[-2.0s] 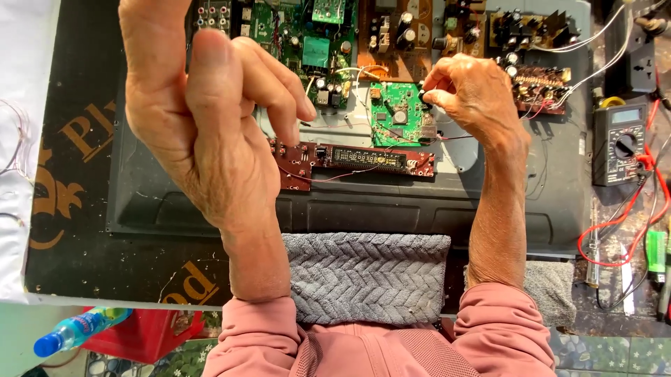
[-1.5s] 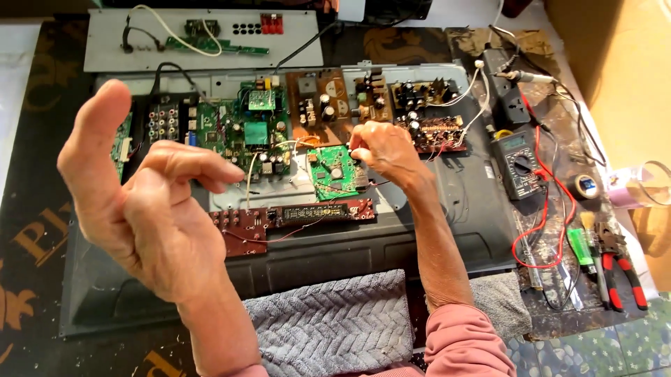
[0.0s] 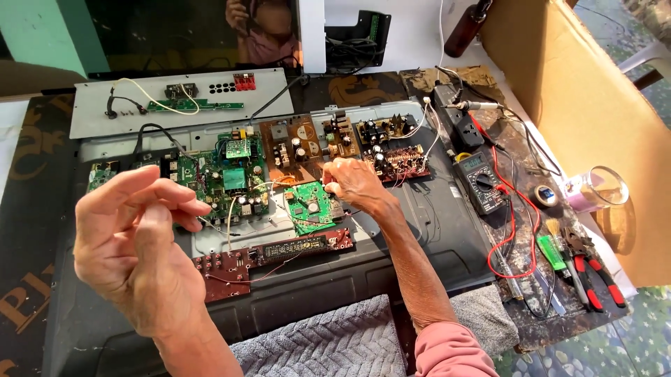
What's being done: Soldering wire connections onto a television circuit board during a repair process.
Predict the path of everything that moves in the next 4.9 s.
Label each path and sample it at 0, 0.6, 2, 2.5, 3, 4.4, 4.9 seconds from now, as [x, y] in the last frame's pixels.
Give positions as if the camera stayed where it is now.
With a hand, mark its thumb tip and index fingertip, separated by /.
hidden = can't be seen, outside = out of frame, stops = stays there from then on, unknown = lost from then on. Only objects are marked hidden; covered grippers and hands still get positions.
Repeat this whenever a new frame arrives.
left hand: [154, 201]/[150, 174] [159, 200]/[160, 176] [137, 216]/[153, 204] [159, 199]/[169, 185] [207, 189]/[206, 177] [204, 194]/[215, 182] [195, 200]/[211, 185]
right hand: [325, 186]/[330, 185] [327, 184]/[330, 186] [322, 181]/[325, 184] [329, 184]/[328, 183] [330, 183]/[332, 186] [331, 182]/[331, 186] [435, 98]/[439, 67]

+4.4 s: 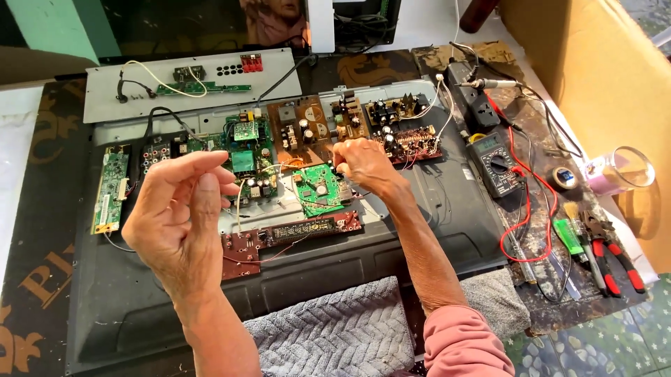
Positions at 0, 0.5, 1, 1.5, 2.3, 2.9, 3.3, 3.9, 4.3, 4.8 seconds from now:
left hand: [210, 172]/[221, 160] [200, 178]/[216, 163] [186, 185]/[199, 170] [183, 185]/[191, 174] [217, 176]/[225, 161] [216, 174]/[228, 162] [219, 171]/[227, 160] [268, 172]/[269, 176] [330, 192]/[317, 192] [290, 174]/[292, 172]
right hand: [340, 165]/[340, 170] [448, 71]/[452, 36] [229, 154]/[189, 55] outside [401, 132]/[403, 131] [394, 142]/[396, 143] [394, 138]/[395, 137] [371, 146]/[372, 145] [319, 187]/[323, 182] [359, 159]/[358, 157]

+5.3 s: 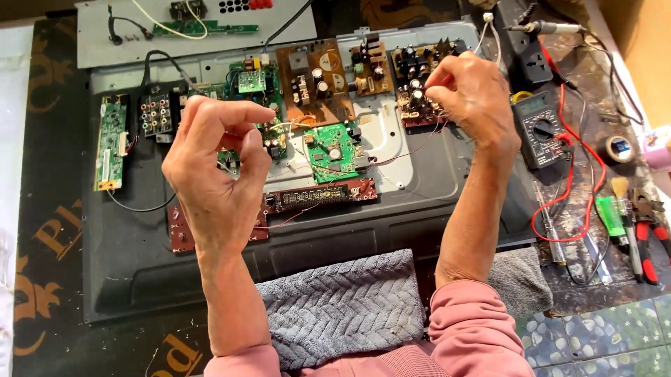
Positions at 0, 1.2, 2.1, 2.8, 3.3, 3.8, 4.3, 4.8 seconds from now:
left hand: [250, 137]/[268, 122] [238, 125]/[253, 122] [247, 123]/[249, 119] [238, 124]/[238, 113] [230, 123]/[227, 111] [239, 120]/[239, 111] [243, 124]/[244, 116] [243, 121]/[246, 113]
right hand: [429, 90]/[429, 93] [432, 99]/[427, 112] [420, 102]/[428, 115] [416, 101]/[438, 112] [416, 97]/[429, 110] [423, 83]/[423, 88] [539, 2]/outside [610, 12]/outside

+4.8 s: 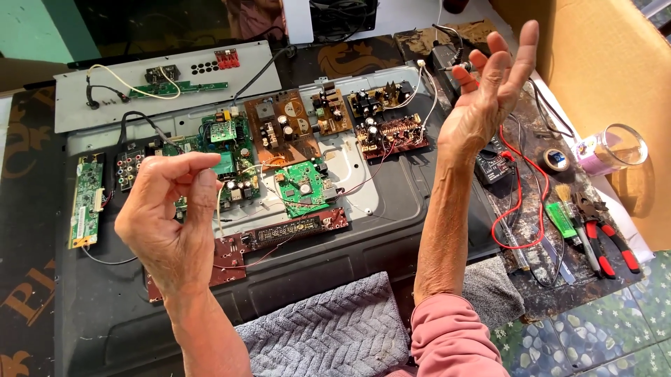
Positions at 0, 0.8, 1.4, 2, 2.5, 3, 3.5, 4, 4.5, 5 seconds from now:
left hand: [210, 168]/[213, 161] [78, 213]/[5, 165] [46, 211]/outside [81, 207]/[38, 161] [31, 224]/outside [87, 201]/[42, 166] [120, 188]/[90, 158] [100, 202]/[102, 179] [97, 209]/[82, 172] [130, 188]/[120, 165]

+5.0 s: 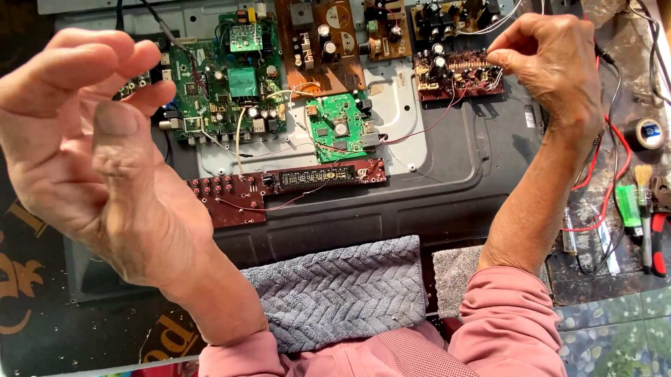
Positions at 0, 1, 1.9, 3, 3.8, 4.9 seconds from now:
left hand: [116, 107]/[100, 63] [140, 94]/[137, 69] [151, 96]/[166, 81] [143, 101]/[158, 86] [149, 107]/[162, 93] [157, 95]/[160, 85]
right hand: [490, 53]/[492, 55] [457, 51]/[456, 54] [463, 91]/[465, 81] [453, 77]/[466, 83] [467, 75]/[473, 87] [445, 60]/[444, 60]

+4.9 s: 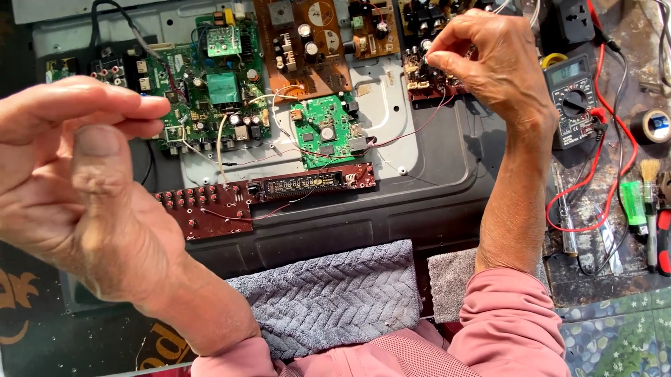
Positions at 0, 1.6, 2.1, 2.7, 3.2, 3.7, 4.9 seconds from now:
thin red and black wire: [382, 145] [382, 145] [382, 145] [363, 149] [344, 149] [341, 133] [324, 142]
left hand: [98, 122]/[105, 109] [141, 110]/[148, 110] [117, 126]/[112, 116] [126, 116]/[130, 114] [137, 112]/[150, 114] [147, 103]/[157, 106] [228, 101]/[238, 111]
right hand: [433, 56]/[432, 55] [438, 43]/[439, 37] [390, 62]/[389, 58] [342, 144]/[347, 147] [337, 147]/[348, 150] [342, 130]/[343, 132] [322, 141]/[319, 143]

